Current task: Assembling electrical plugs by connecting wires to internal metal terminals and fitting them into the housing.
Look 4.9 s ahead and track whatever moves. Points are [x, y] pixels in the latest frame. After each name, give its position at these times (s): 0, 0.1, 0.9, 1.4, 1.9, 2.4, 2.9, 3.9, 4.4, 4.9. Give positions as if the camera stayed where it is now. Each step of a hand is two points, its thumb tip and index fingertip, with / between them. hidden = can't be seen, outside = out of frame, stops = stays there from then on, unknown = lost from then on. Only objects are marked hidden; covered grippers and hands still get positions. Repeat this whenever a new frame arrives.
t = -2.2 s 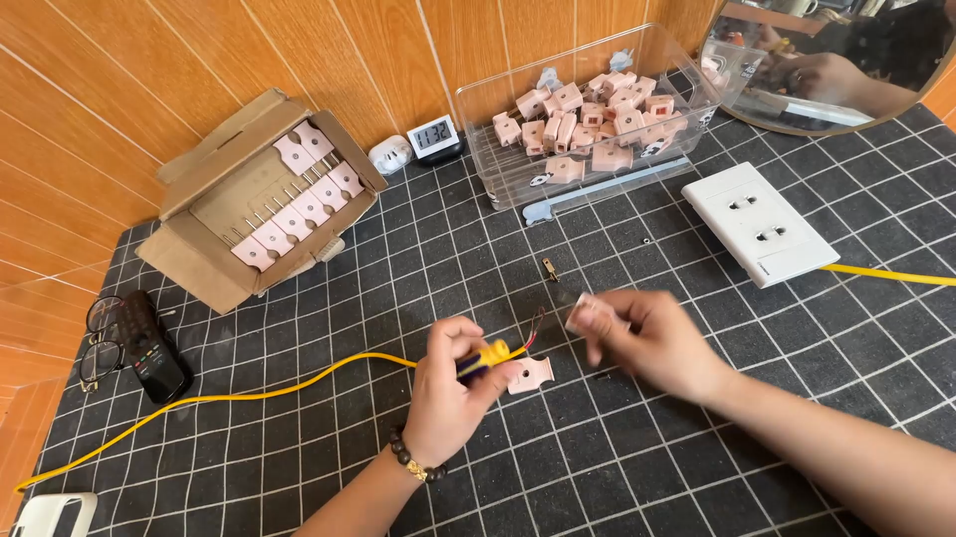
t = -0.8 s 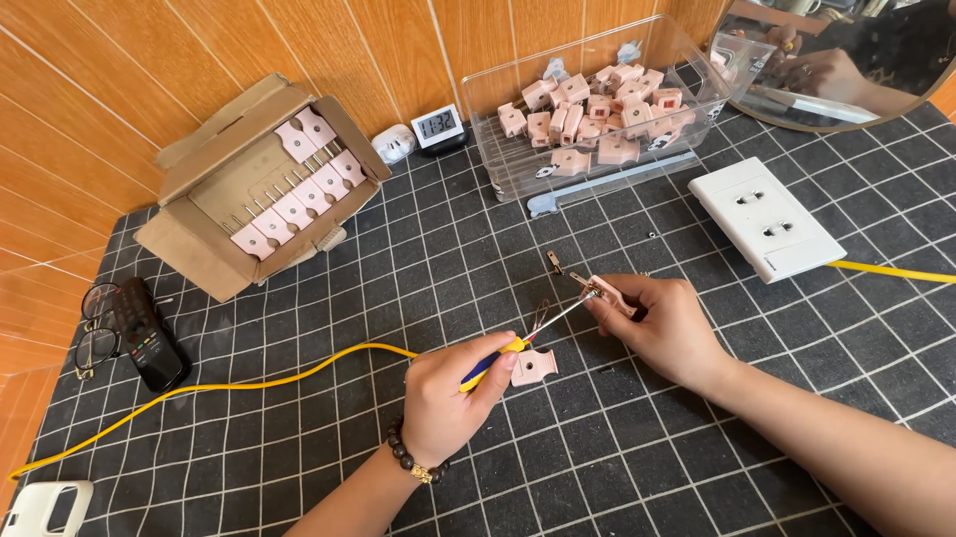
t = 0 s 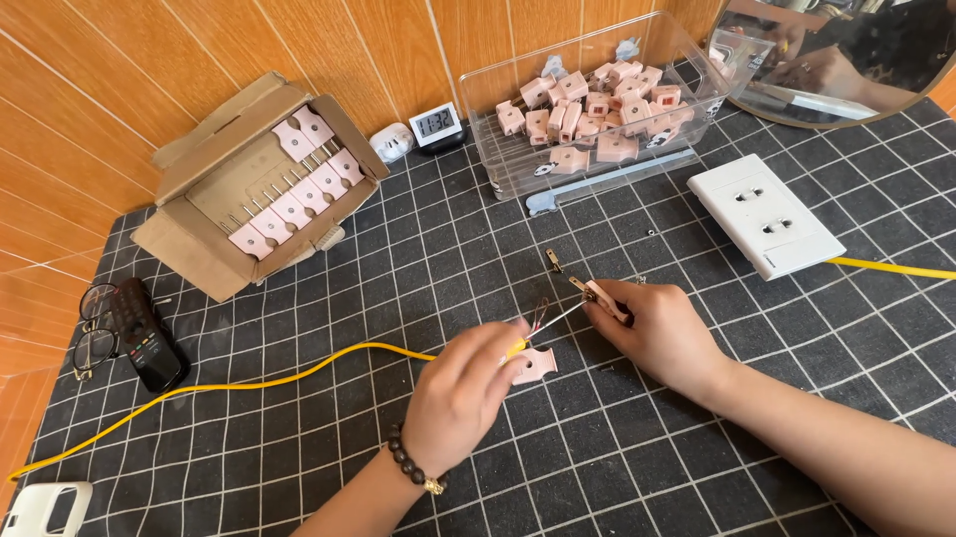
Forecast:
yellow and blue screwdriver: [517, 348] [514, 343] [523, 345] [483, 314] [487, 320] [477, 320] [508, 367] [516, 385] [526, 394] [529, 402]
pink plug body with terminals: [605, 300] [605, 300] [606, 303] [574, 300] [568, 300] [590, 309] [589, 341] [572, 376] [572, 387] [576, 401]
metal plug prong: [554, 260] [554, 260] [554, 260] [554, 260] [552, 264] [550, 310] [547, 366] [547, 361] [552, 371] [556, 376]
left hand: [524, 363]/[522, 324] [513, 359]/[506, 322] [519, 359]/[521, 337] [475, 322]/[484, 302] [479, 325]/[490, 309] [498, 334]/[492, 303] [538, 373]/[543, 343] [525, 370]/[543, 363] [511, 373]/[548, 371] [515, 373]/[554, 376]
right hand: [590, 310]/[599, 318] [591, 309]/[593, 309] [591, 310]/[599, 318] [567, 311]/[581, 309] [561, 311]/[567, 297] [581, 320]/[583, 308] [578, 337]/[545, 353] [558, 364]/[566, 396] [556, 390]/[567, 405] [561, 401]/[559, 418]

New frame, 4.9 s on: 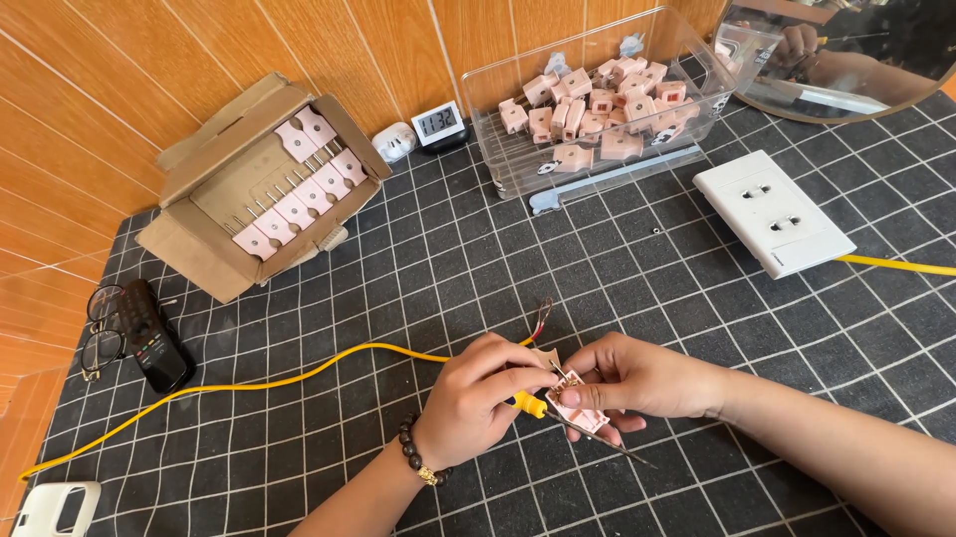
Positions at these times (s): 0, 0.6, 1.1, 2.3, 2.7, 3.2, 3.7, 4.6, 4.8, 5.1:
yellow and blue screwdriver: [530, 404] [472, 310] [500, 338] [511, 339] [508, 338] [510, 326] [457, 313] stops
pink plug body with terminals: [578, 403] [590, 309] [604, 289] [603, 290] [601, 292] [603, 289] [592, 302] [570, 312] [558, 339] [560, 347]
left hand: [516, 374]/[556, 378] [480, 331]/[479, 289] [501, 349]/[502, 321] [506, 353]/[507, 324] [502, 350]/[515, 337] [507, 343]/[507, 317] [536, 377]/[533, 340] [551, 389]/[543, 337] [546, 379]/[539, 331] [551, 380]/[544, 337]
right hand: [563, 402]/[561, 419] [585, 318]/[570, 322] [594, 297]/[582, 281] [595, 305]/[590, 276] [592, 308]/[586, 280] [594, 300]/[588, 276] [585, 307]/[581, 287] [571, 332]/[545, 304] [566, 361]/[526, 326] [566, 370]/[527, 334]

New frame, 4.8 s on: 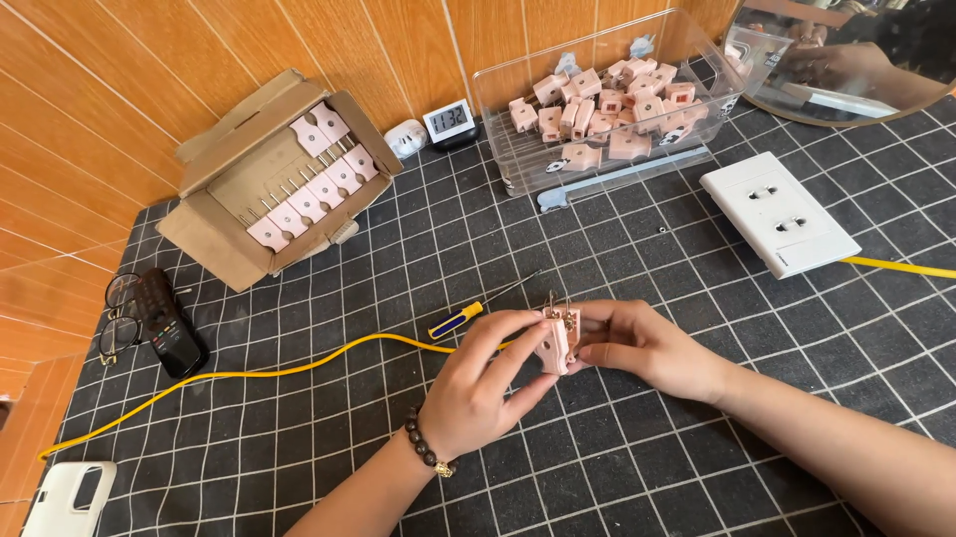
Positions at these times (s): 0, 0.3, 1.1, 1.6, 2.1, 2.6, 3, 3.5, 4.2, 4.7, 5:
pink plug body with terminals: [566, 333] [567, 341] [660, 219] [583, 379] [618, 277] [607, 288] [590, 301] [557, 344] [554, 350] [551, 347] [517, 322]
pink plug cover: [553, 346] [557, 348] [658, 222] [579, 379] [618, 279] [607, 290] [589, 302] [552, 346] [549, 352] [548, 350] [514, 325]
small dark screw: hidden hidden [610, 359] hidden hidden hidden hidden [551, 354] hidden hidden hidden
left hand: [554, 371]/[548, 324] [559, 372]/[553, 330] [547, 367]/[559, 343] [510, 333]/[517, 321] [600, 444]/[619, 387] [605, 435]/[606, 427] [562, 383]/[567, 370] [554, 362]/[550, 350] [564, 371]/[560, 329] [558, 364]/[555, 326] [519, 329]/[511, 306]
right hand: [573, 354]/[534, 320] [573, 364]/[536, 327] [650, 236]/[659, 232] [578, 379]/[555, 388] [617, 269]/[593, 275] [606, 280]/[588, 288] [586, 319]/[570, 302] [563, 380]/[536, 348] [561, 383]/[535, 347] [562, 381]/[535, 340] [578, 354]/[555, 311]

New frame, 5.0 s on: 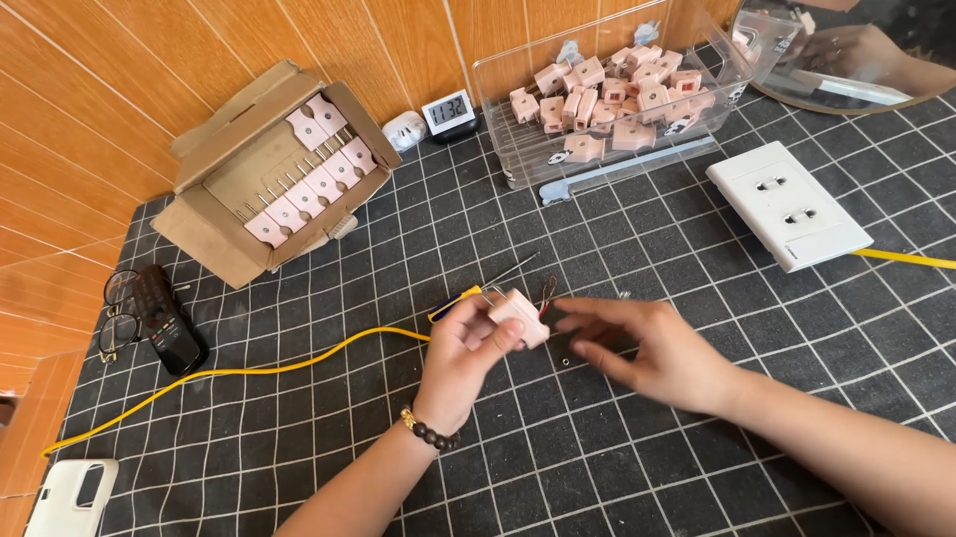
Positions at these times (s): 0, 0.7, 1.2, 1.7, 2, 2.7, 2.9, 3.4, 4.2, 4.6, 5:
yellow and blue screwdriver: [471, 292] [471, 292] [471, 292] [471, 292] [471, 292] [472, 292] [475, 288] [519, 340] [518, 325] [511, 327] [510, 325]
pink plug body with terminals: [518, 318] [534, 332] [563, 366] [552, 345] [556, 347] [609, 267] [615, 259] [609, 266] [607, 276] stops
pink plug cover: [515, 321] [531, 335] [558, 369] [549, 348] [553, 350] [609, 271] [614, 262] [608, 271] [601, 281] stops
left hand: [520, 325]/[512, 302] [538, 338]/[531, 315] [561, 381]/[556, 342] [557, 366]/[545, 343] [552, 360]/[550, 341] [461, 295]/[473, 274] [486, 303]/[475, 273] [519, 358]/[518, 333] [515, 344]/[520, 317] [520, 347]/[510, 305] [500, 333]/[507, 316]
right hand: [580, 350]/[557, 307] [566, 356]/[567, 353] [571, 360]/[554, 361] [564, 379]/[547, 351] [564, 373]/[555, 354] [606, 286]/[600, 267] [609, 278]/[605, 261] [613, 296]/[611, 267] [603, 300]/[617, 287] stops

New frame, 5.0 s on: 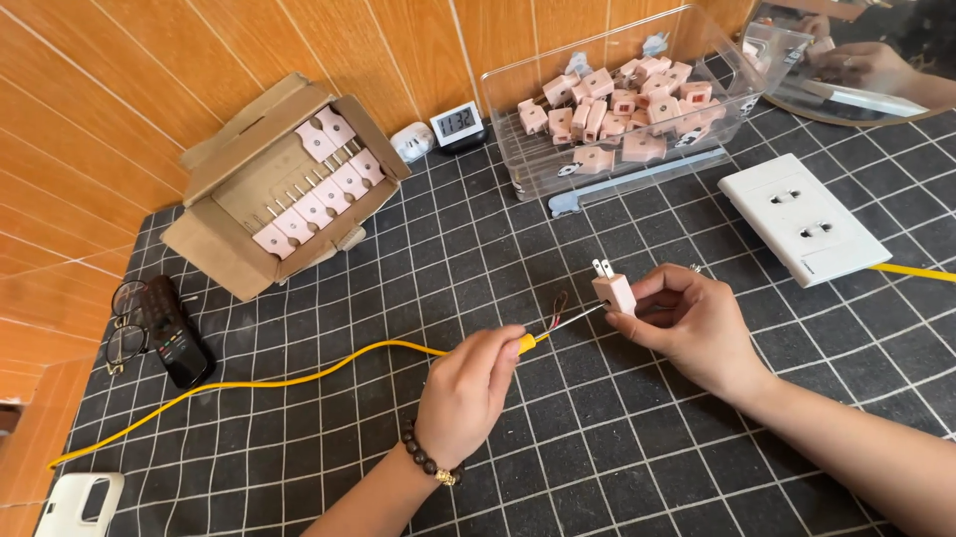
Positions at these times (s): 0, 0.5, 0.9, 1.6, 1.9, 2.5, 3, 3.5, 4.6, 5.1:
yellow and blue screwdriver: [526, 343] [528, 340] [526, 345] [521, 344] [532, 342] [529, 344] [536, 366] [537, 357] [531, 357] [546, 362]
pink plug cover: [609, 298] [609, 298] [610, 299] [604, 302] [606, 298] [613, 287] [624, 281] [621, 284] [616, 295] [605, 314]
left hand: [513, 350]/[520, 331] [525, 355]/[529, 335] [523, 361]/[515, 317] [506, 352]/[509, 319] [528, 360]/[531, 337] [527, 360]/[529, 328] [528, 377]/[538, 353] [519, 360]/[541, 363] [545, 366]/[548, 340] [540, 381]/[544, 355]
right hand: [614, 320]/[628, 305] [612, 319]/[626, 305] [614, 319]/[627, 305] [611, 325]/[619, 308] [611, 320]/[620, 308] [623, 310]/[630, 290] [636, 308]/[617, 277] [626, 313]/[616, 272] [620, 325]/[622, 281] [611, 342]/[602, 299]

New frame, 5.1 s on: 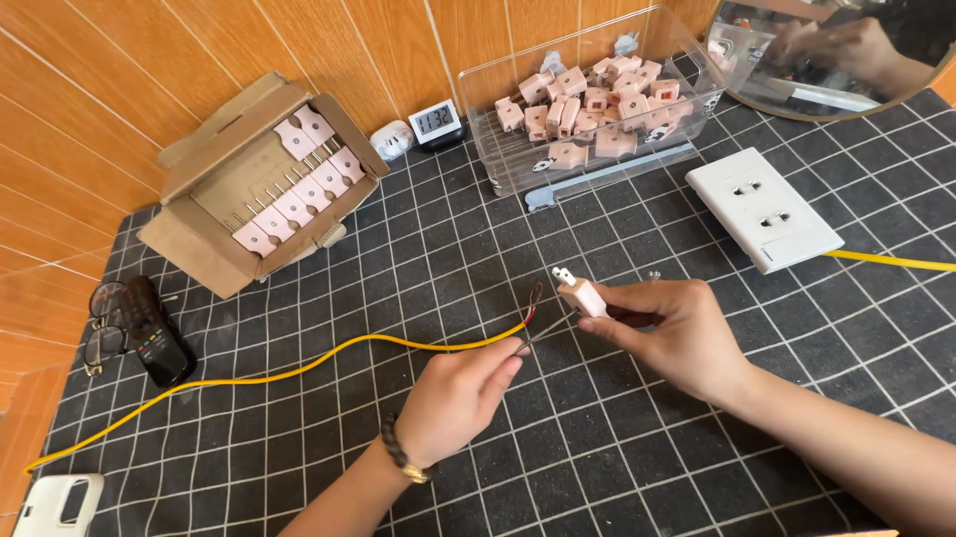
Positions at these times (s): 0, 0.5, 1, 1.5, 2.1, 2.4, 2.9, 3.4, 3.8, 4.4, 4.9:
yellow and blue screwdriver: [521, 349] [520, 362] [528, 348] [526, 346] [502, 350] [514, 358] [516, 365] [514, 359] [513, 364] [509, 358] [509, 357]
pink plug body with terminals: [584, 298] [588, 298] [576, 307] [581, 296] [604, 266] [604, 270] [598, 274] [597, 281] [591, 281] [586, 306] [587, 301]
pink plug cover: [578, 303] [583, 302] [572, 312] [575, 300] [604, 269] [604, 276] [598, 280] [590, 285] [586, 285] [582, 309] [583, 305]
left hand: [517, 369]/[520, 344] [521, 364]/[556, 362] [519, 370]/[529, 344] [526, 363]/[531, 333] [511, 358]/[528, 340] [520, 374]/[532, 343] [522, 374]/[540, 350] [517, 365]/[541, 343] [513, 347]/[551, 363] [518, 367]/[511, 355] [505, 352]/[520, 330]
right hand: [584, 329]/[575, 289] [591, 329]/[589, 283] [581, 332]/[574, 294] [582, 322]/[575, 285] [627, 261]/[590, 261] [627, 270]/[585, 252] [620, 282]/[583, 258] [612, 295]/[577, 262] [603, 310]/[573, 261] [594, 332]/[570, 295] [588, 333]/[571, 289]

